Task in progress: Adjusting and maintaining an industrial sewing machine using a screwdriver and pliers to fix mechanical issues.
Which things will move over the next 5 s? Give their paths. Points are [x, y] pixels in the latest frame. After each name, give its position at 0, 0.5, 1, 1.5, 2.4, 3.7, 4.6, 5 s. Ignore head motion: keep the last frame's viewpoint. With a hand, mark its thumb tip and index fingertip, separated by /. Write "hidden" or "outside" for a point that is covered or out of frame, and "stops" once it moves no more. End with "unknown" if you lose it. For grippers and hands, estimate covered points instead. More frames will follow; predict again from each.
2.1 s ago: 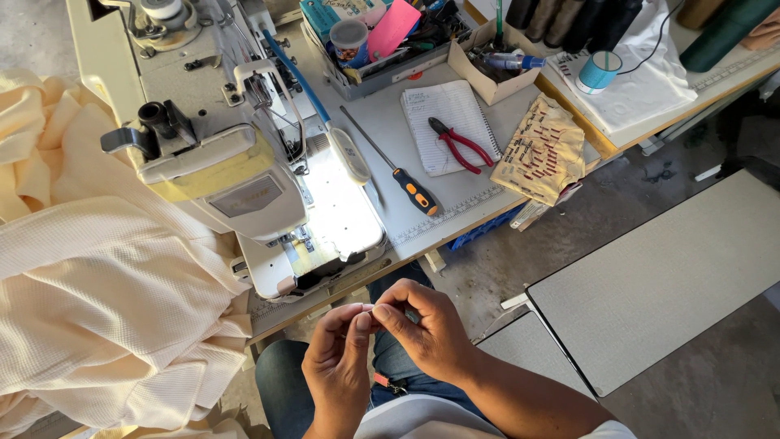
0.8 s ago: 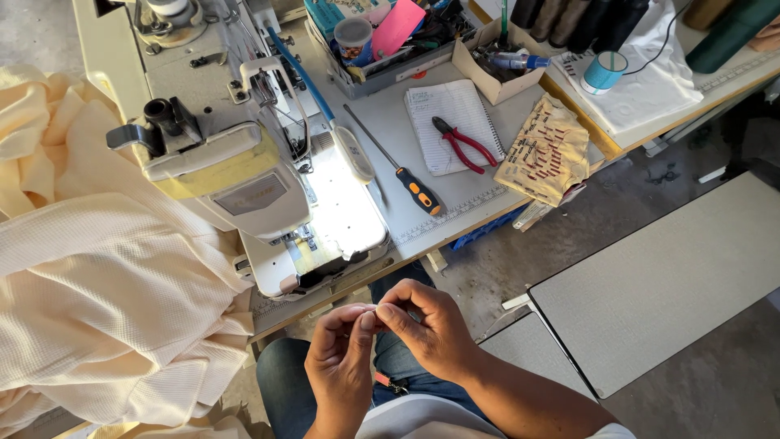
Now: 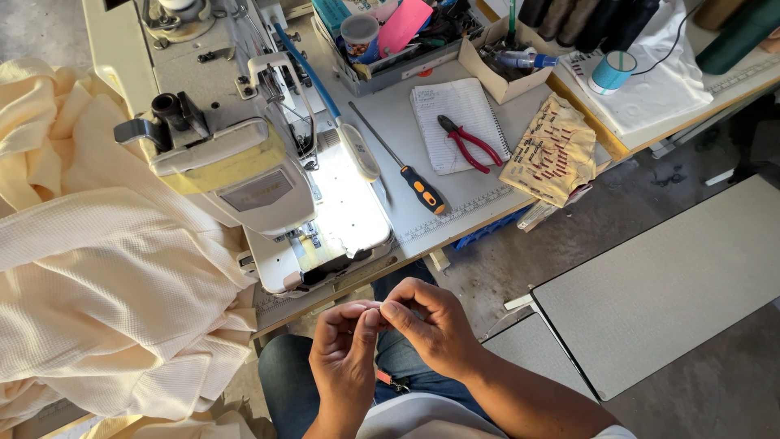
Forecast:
small whitish metal machine part: [377, 305] [377, 304] [375, 303] [386, 296] [390, 301] [517, 240] [457, 84] [453, 83]
left hand: [371, 322]/[366, 316] [372, 320]/[368, 312] [372, 319]/[369, 304] [382, 310]/[385, 308] [383, 314]/[387, 305] [419, 103]/[420, 90] [433, 84]/[429, 87] [431, 82]/[430, 90]
right hand: [386, 308]/[387, 317] [386, 308]/[388, 319] [386, 307]/[388, 319] [394, 303]/[392, 310] [400, 299]/[395, 305] [538, 231]/[536, 233] [461, 76]/[458, 78] [455, 80]/[453, 82]

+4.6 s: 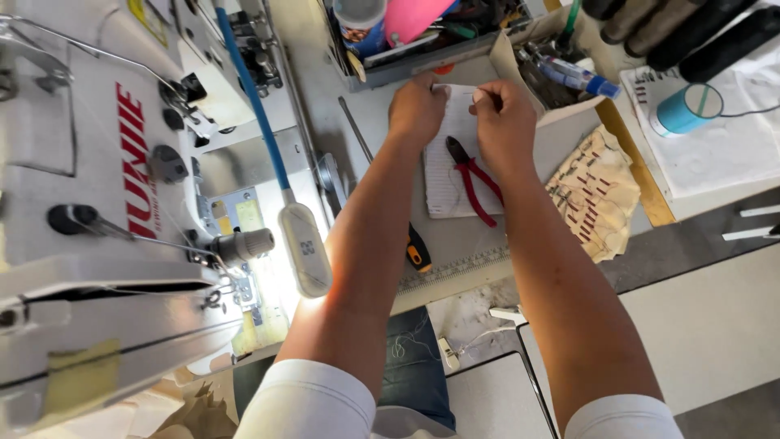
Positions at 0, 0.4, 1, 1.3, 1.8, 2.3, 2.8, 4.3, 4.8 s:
small whitish metal machine part: [473, 102] [470, 94] [461, 94] [466, 94] [461, 95] [467, 94] [472, 94] [308, 433] outside
left hand: [444, 87]/[440, 87] [442, 85]/[440, 91] [443, 87]/[442, 85] [442, 85]/[442, 91] [443, 85]/[442, 91] [444, 85]/[443, 85] [446, 85]/[445, 84] [304, 434]/[305, 417] outside
right hand: [480, 93]/[476, 94] [473, 91]/[470, 92] [466, 92]/[463, 94] [472, 90]/[469, 94] [465, 94]/[462, 96] [471, 90]/[469, 91] [476, 90]/[474, 90] outside outside

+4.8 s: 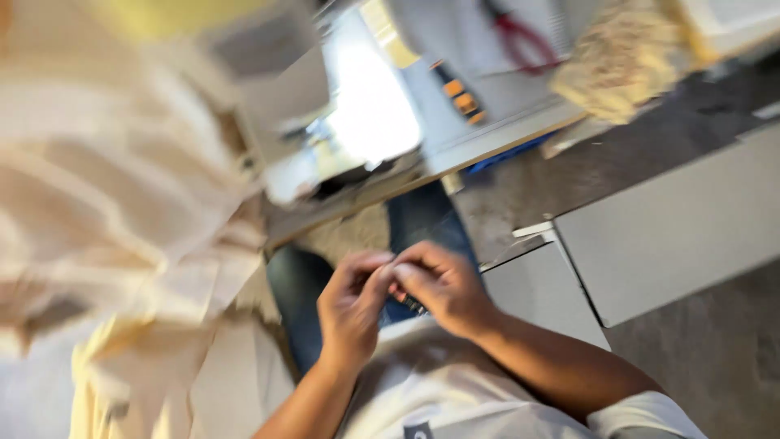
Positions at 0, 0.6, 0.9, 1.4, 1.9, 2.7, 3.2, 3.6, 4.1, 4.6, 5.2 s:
left hand: [386, 270]/[386, 265] [386, 264]/[380, 256] [385, 262]/[378, 254] stops
right hand: [399, 268]/[393, 274] [397, 264]/[390, 263] [397, 261]/[390, 262] [397, 263]/[390, 263] [399, 257]/[391, 261] [402, 254]/[394, 263] [402, 251]/[394, 264] [400, 251]/[396, 265] [403, 254]/[396, 257] [404, 254]/[399, 260] [407, 256]/[400, 266]

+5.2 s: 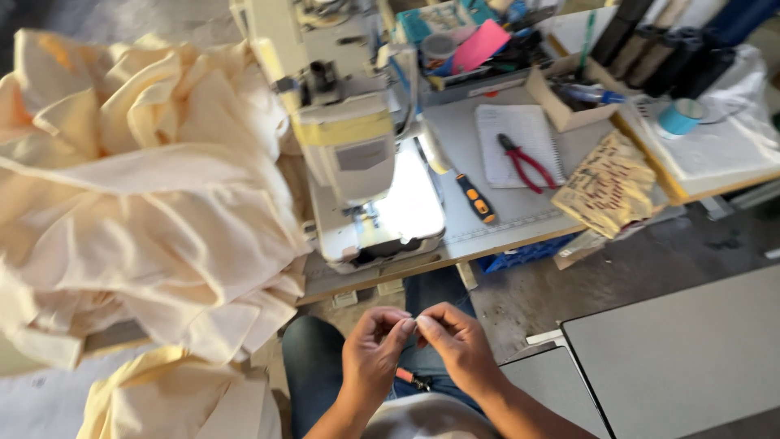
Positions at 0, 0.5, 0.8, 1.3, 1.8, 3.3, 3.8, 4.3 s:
small whitish metal machine part: [414, 320] [413, 322] [413, 320] [534, 217] [610, 156] hidden hidden hidden
left hand: [409, 323]/[406, 324] [409, 322]/[404, 315] [405, 324]/[404, 326] [249, 205]/[261, 206] outside outside outside outside
right hand: [424, 322]/[417, 331] [419, 323]/[415, 326] [422, 323]/[417, 327] [542, 219]/[548, 208] [620, 162]/[620, 149] unknown

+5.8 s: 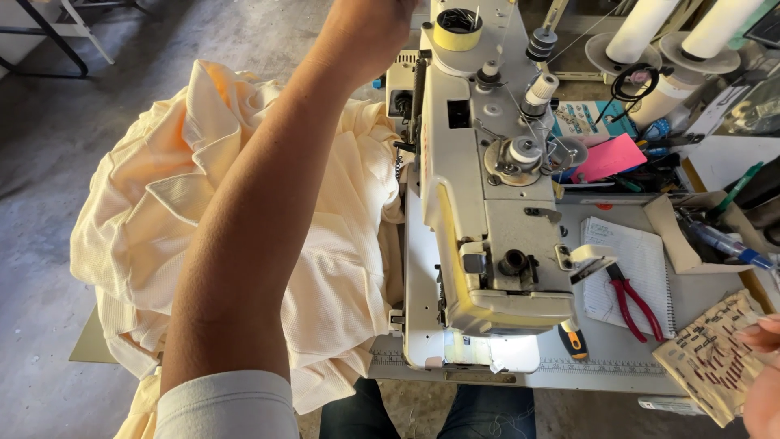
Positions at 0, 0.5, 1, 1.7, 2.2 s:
left hand: outside/[407, 11] outside/[396, 6] [343, 77]/[325, 95] [247, 167]/[248, 179] [233, 162]/[239, 179]

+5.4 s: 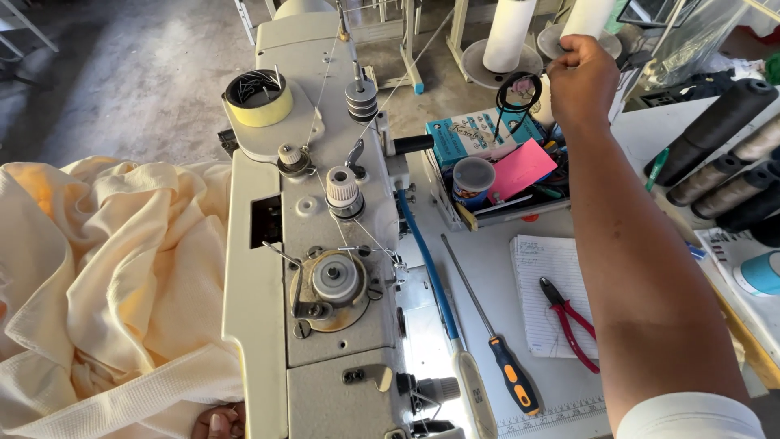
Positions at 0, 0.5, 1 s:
right hand: [559, 66]/[560, 41] [559, 69]/[568, 43] [601, 406]/[592, 391]

